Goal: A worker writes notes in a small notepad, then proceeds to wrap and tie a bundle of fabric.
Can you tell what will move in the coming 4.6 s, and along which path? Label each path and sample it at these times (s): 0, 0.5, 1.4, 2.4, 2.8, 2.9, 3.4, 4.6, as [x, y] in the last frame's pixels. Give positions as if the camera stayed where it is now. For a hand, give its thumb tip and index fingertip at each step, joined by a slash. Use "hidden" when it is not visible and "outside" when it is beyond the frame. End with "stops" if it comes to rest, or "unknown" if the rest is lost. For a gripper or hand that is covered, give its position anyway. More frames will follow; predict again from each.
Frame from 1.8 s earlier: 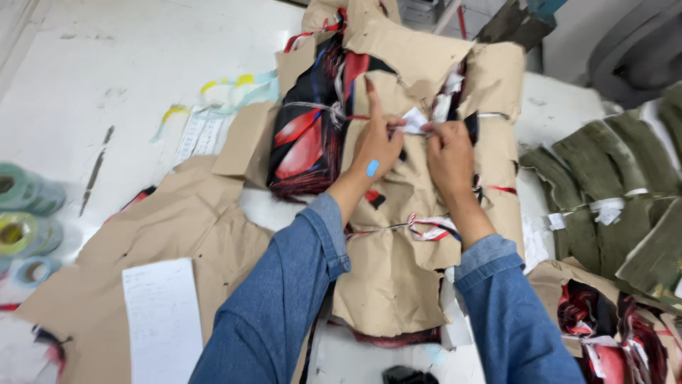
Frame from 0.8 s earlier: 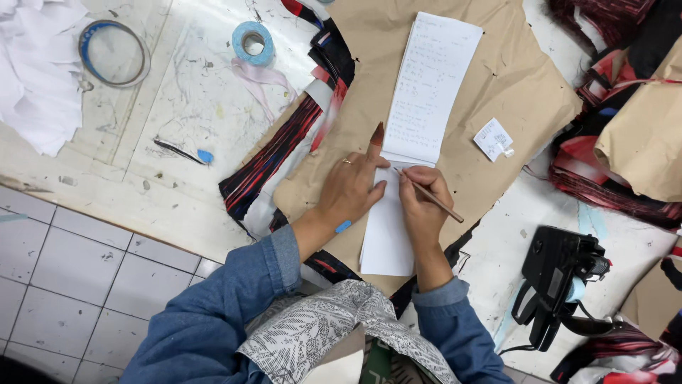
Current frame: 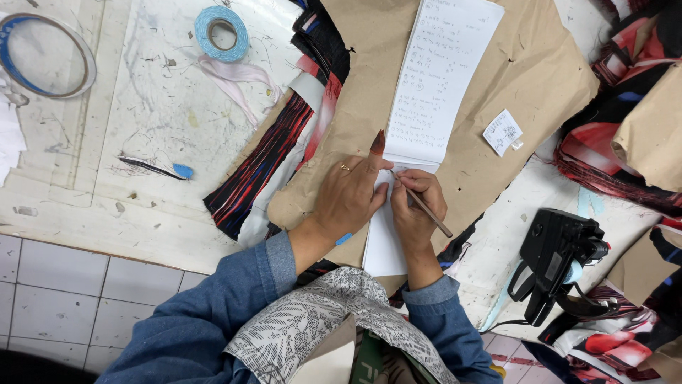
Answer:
left hand: [386, 185]/[389, 148] [385, 185]/[388, 145] [392, 184]/[402, 155] [389, 186]/[396, 155] [389, 186]/[394, 152] [389, 186]/[396, 154] [389, 187]/[397, 156] [389, 186]/[390, 142]
right hand: [401, 184]/[404, 188] [403, 184]/[406, 188] [412, 183]/[413, 187] [410, 186]/[412, 192] [411, 186]/[413, 191] [412, 186]/[414, 191] stops

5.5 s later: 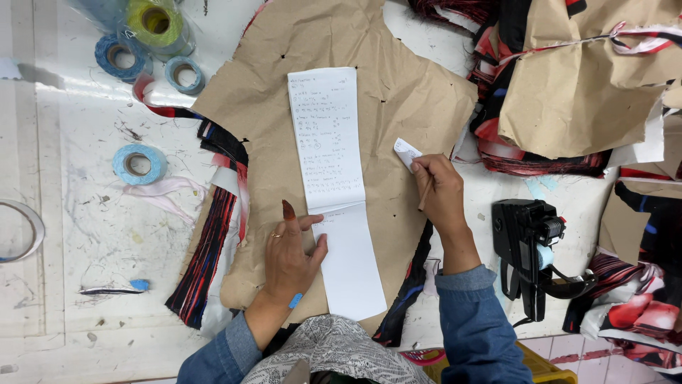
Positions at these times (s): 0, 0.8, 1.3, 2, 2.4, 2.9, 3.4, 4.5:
brown pen: [425, 192] [447, 193] [356, 250] [339, 251] [340, 251] [344, 251] [371, 244] [477, 186]
left hand: [321, 240]/[291, 206] [322, 241]/[285, 209] [322, 242]/[300, 211] [319, 241]/[309, 216] [318, 241]/[310, 217] [318, 241]/[307, 214] [321, 241]/[291, 208] [393, 180]/[401, 157]
right hand: [414, 169]/[412, 168] [419, 171]/[417, 170] [353, 232]/[357, 231] [345, 232]/[348, 234] [346, 232]/[349, 234] [348, 232]/[350, 235] [351, 232]/[351, 235] [431, 171]/[429, 174]

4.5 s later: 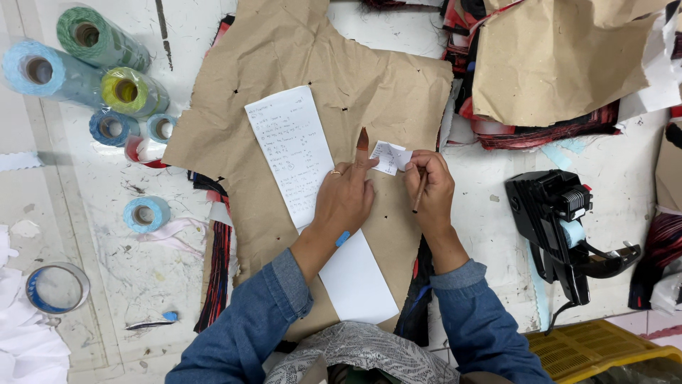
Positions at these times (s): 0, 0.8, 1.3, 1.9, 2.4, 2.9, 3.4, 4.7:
white notepad: [318, 209] [320, 221] [322, 231] [313, 342] [22, 357] [49, 233] outside hidden
brown pen: [420, 192] [355, 246] [318, 277] outside outside outside outside hidden
black label gun: [554, 229] [554, 229] [554, 229] [554, 229] [554, 229] [554, 229] [553, 217] [545, 376]
left hand: [371, 186]/[375, 162] [282, 205]/[219, 174] [314, 205]/[248, 165] [307, 297]/[248, 253] outside [14, 215]/[6, 202] [323, 344]/[250, 311] [529, 339]/[524, 351]
right hand: [411, 168]/[410, 172] [379, 245]/[376, 221] [363, 243]/[364, 225] [347, 272]/[332, 274] [113, 336]/[83, 311] [452, 347]/[456, 336] [550, 273]/[575, 258] outside

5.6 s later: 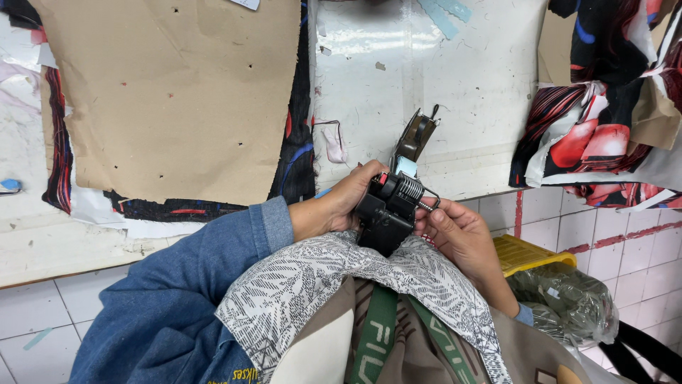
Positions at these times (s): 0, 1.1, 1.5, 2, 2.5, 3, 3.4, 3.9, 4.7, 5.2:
right hand: [434, 219]/[423, 206] [437, 208]/[422, 218] [437, 211]/[427, 206] [434, 213]/[425, 211] [439, 203]/[427, 223] [431, 214]/[428, 218] [436, 207]/[428, 212] [428, 216]/[429, 215] [431, 212]/[425, 204] [434, 202]/[422, 221]

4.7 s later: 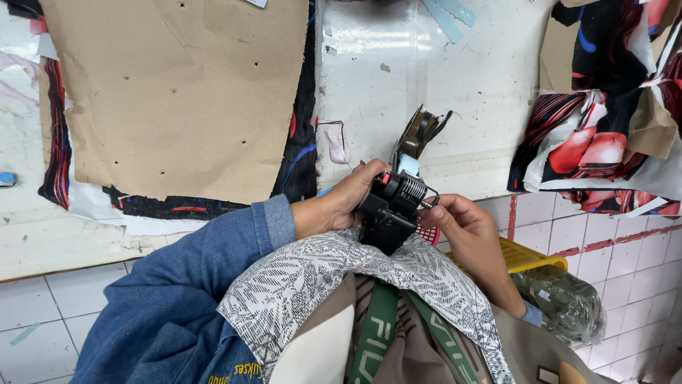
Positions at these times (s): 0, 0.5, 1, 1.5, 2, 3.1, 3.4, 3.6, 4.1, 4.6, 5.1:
left hand: [391, 175]/[380, 177] [391, 177]/[381, 180] [391, 178]/[382, 182] [390, 179]/[382, 182] [391, 178]/[385, 183] [390, 176]/[389, 192] stops
right hand: [434, 215]/[428, 207] [439, 206]/[425, 224] [435, 210]/[431, 225] [437, 204]/[427, 227] [431, 211]/[431, 240] [441, 200]/[427, 224] [434, 206]/[426, 224] [432, 208]/[427, 223] [430, 214]/[432, 218] [428, 218]/[436, 213] [435, 207]/[420, 222]

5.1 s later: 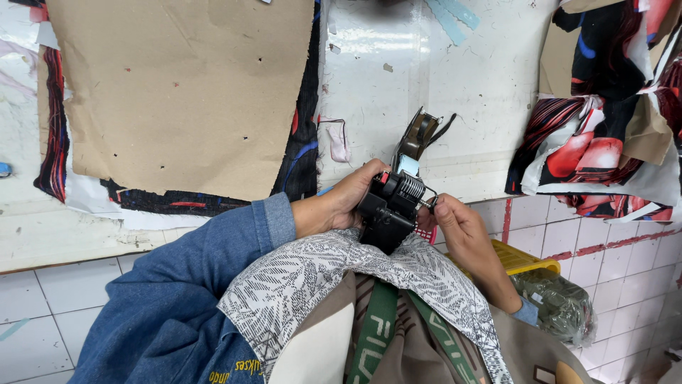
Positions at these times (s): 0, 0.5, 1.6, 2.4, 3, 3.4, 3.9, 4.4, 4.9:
right hand: [437, 208]/[422, 222] [441, 204]/[419, 214] [432, 203]/[418, 221] [426, 198]/[416, 220] [424, 198]/[414, 212] [421, 205]/[416, 214] [424, 195]/[417, 220] stops

